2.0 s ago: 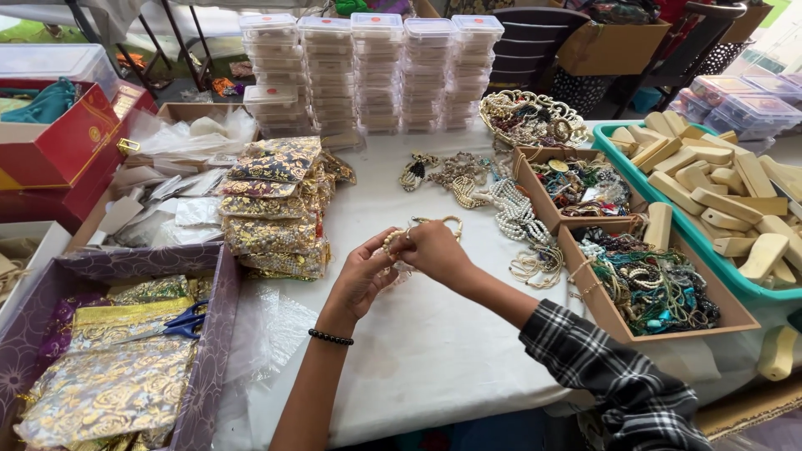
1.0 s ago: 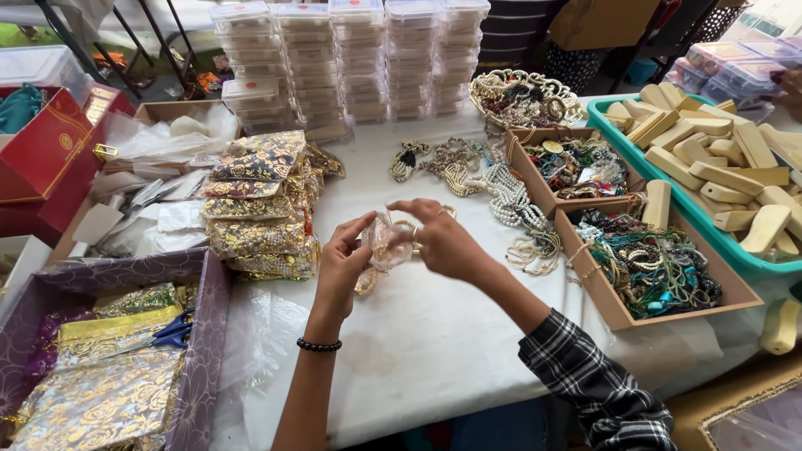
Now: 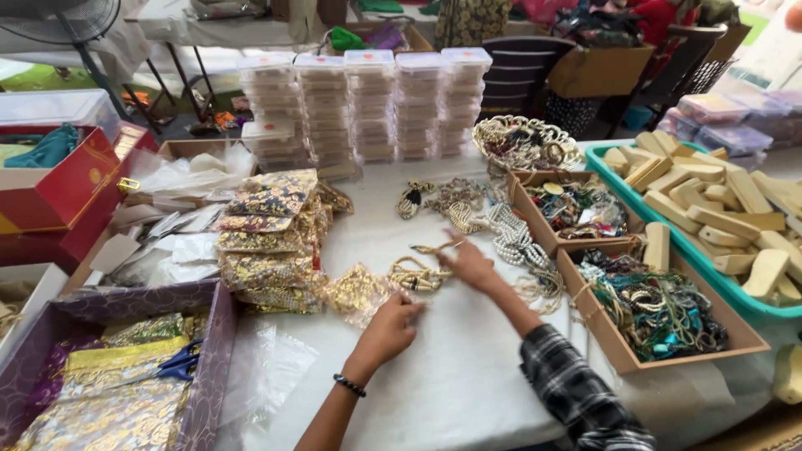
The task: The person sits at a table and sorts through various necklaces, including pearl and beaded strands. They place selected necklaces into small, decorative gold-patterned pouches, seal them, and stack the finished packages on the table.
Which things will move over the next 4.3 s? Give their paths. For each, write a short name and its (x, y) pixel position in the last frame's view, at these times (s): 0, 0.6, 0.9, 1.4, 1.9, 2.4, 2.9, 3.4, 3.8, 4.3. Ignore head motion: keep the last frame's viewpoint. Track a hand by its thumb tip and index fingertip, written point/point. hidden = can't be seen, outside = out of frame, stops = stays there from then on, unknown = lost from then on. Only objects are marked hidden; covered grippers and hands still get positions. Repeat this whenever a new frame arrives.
small pink and gold pouch: (366, 294) (366, 293) (355, 291) (348, 292) (346, 288) (348, 286) (382, 280) (413, 305) (427, 259) (380, 277)
cream bead necklace: (417, 272) (402, 274) (421, 274) (331, 326) (363, 312) (305, 300) (315, 324) hidden hidden hidden
left hand: (405, 322)/(420, 303) (378, 318)/(400, 284) (388, 309)/(399, 273) (387, 308)/(393, 267) (392, 307)/(394, 266) (393, 299)/(392, 257) (382, 283)/(387, 242) (382, 284)/(401, 254) (372, 270)/(391, 253) (353, 276)/(390, 264)
right hand: (430, 253)/(438, 228) (424, 283)/(426, 267) (450, 270)/(445, 239) (414, 290)/(398, 273) (395, 292)/(388, 297) (404, 290)/(385, 282) (423, 301)/(392, 282) (424, 312)/(427, 295) (448, 237)/(447, 241) (401, 316)/(396, 311)

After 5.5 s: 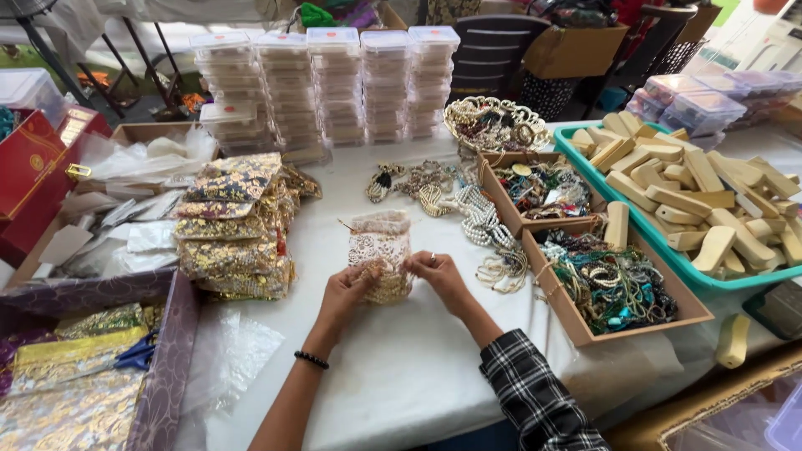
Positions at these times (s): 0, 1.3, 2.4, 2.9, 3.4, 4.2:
small pink and gold pouch: (380, 257) (385, 261) (392, 281) (391, 281) (383, 273) (228, 222)
left hand: (376, 272)/(382, 269) (369, 264)/(373, 256) (384, 302)/(364, 279) (385, 279)/(376, 295) (373, 274)/(363, 279) (335, 252)/(351, 269)
right hand: (406, 266)/(402, 267) (417, 261)/(418, 261) (405, 297)/(409, 268) (408, 256)/(413, 276) (398, 277)/(400, 259) (232, 238)/(244, 224)

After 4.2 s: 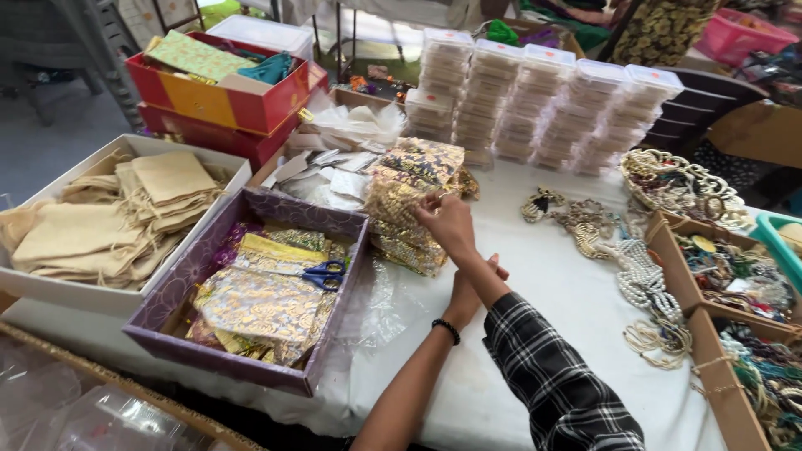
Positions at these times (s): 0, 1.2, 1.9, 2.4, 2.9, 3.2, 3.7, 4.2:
small pink and gold pouch: (414, 194) (403, 209) stops
white pouch with gold pattern and gold trim: (263, 304) (300, 285) (414, 272) (511, 290) (519, 276) (523, 289) (537, 291) (537, 291)
white multi-strand pearl necklace: (642, 282) (642, 282) (642, 282) (642, 282) (640, 272) (622, 272) (532, 293) (507, 299)
left hand: (495, 256)/(502, 277) (494, 251)/(503, 271) (488, 256)/(497, 257) (479, 258)/(478, 249) (511, 336)/(507, 304) (525, 321)/(519, 318) (513, 281)/(517, 278) (500, 275)/(506, 277)
right hand: (414, 209)/(424, 201) (343, 254)/(355, 252) (451, 231)/(451, 230) (515, 262)/(521, 258) (622, 280)/(641, 271) (589, 277)/(602, 275) (590, 270)/(585, 260) (568, 286)/(567, 280)

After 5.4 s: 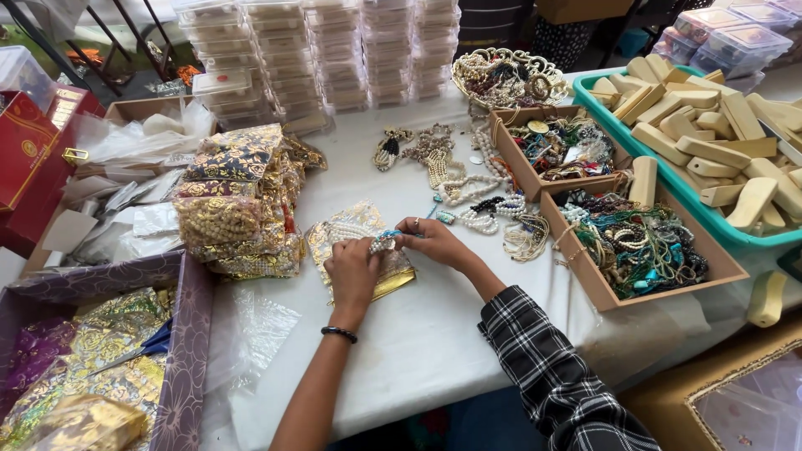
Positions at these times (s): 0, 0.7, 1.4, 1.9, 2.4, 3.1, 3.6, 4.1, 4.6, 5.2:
white pouch with gold pattern and gold trim: (357, 251) (357, 251) (357, 251) (357, 251) (357, 251) (359, 245) (347, 251) (339, 258) (376, 203) (401, 205)
white multi-strand pearl necklace: (370, 242) (373, 245) (382, 246) (378, 250) (377, 244) (446, 238) (415, 271) (402, 277) (397, 231) (407, 254)
blue bead necklace: (395, 234) (404, 237) (412, 225) (416, 222) (455, 192) stops
left hand: (383, 255)/(371, 239) (382, 250)/(377, 238) (377, 245)/(383, 231) (386, 244)/(388, 244) (362, 235)/(378, 228) (386, 284)/(379, 276) (375, 256)/(377, 255) (378, 246)/(375, 241) (411, 271)/(404, 249) (400, 256)/(394, 249)
right hand: (397, 240)/(395, 237) (403, 229)/(401, 236) (411, 214)/(408, 223) (431, 194)/(421, 196) (381, 263)/(377, 220) (439, 207)/(427, 215) (405, 258)/(390, 258) (402, 254)/(384, 249) (420, 220)/(401, 211) (421, 218)/(401, 211)

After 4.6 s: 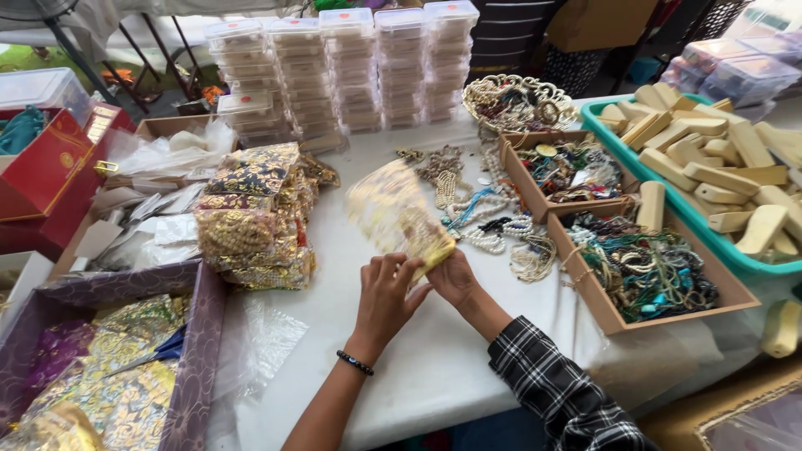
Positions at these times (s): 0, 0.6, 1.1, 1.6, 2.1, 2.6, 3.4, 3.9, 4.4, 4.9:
white pouch with gold pattern and gold trim: (397, 215) (421, 219) (435, 258) (416, 258) (380, 296) (374, 294) stops
white pouch with gold pattern and gold trim: (53, 432) (53, 432) (53, 432) (53, 432) (53, 432) outside (99, 399) (106, 384) stops
white multi-strand pearl necklace: (416, 244) (425, 267) hidden hidden hidden hidden hidden hidden hidden hidden
black and white pearl necklace: (499, 232) (499, 232) (499, 232) (499, 232) (499, 232) (499, 232) (499, 232) (499, 232) (499, 232) (483, 221)
blue-handled scissors: (163, 350) (163, 350) (163, 350) (163, 350) (158, 349) (153, 348) (159, 306) (160, 352) stops
left hand: (429, 283)/(423, 260) (419, 268)/(412, 261) (457, 305)/(451, 306) (417, 195)/(393, 205) (208, 351)/(161, 308) outside (136, 431)/(126, 412) outside/(12, 413) (397, 290)/(380, 275) (424, 254)/(412, 248)
right hand: (439, 234)/(420, 225) (440, 232)/(420, 225) (422, 228)/(411, 238) (394, 273)/(389, 254) (415, 336)/(388, 335) (137, 339)/(146, 340) (108, 302)/(110, 292) (122, 304)/(124, 298) (465, 212)/(460, 209) (476, 227)/(472, 214)

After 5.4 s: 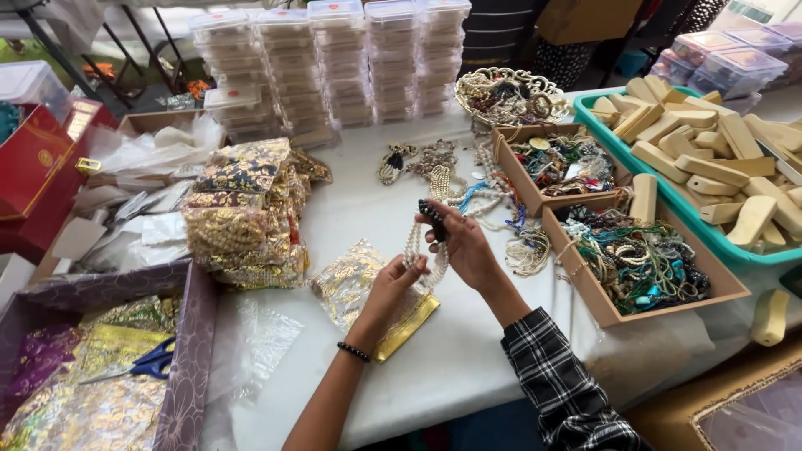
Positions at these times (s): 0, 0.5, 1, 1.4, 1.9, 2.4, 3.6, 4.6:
white pouch with gold pattern and gold trim: (370, 296) (370, 296) (363, 300) (362, 291) (358, 285) (361, 288) (359, 296) (352, 304)
black and white pearl necklace: (429, 238) (401, 254) (436, 238) (455, 225) (451, 316) (424, 318) hidden hidden
left hand: (418, 262)/(425, 258) (366, 248)/(403, 242) (419, 307)/(402, 299) (403, 311)/(397, 307) (397, 295)/(396, 289) (405, 288)/(406, 281) (390, 347)/(381, 330) (385, 358)/(376, 342)
right hand: (448, 221)/(427, 204) (414, 247)/(408, 233) (441, 225)/(430, 224) (459, 219)/(445, 217) (458, 308)/(445, 310) (420, 298)/(409, 304) (381, 296)/(372, 288) (382, 340)/(383, 334)

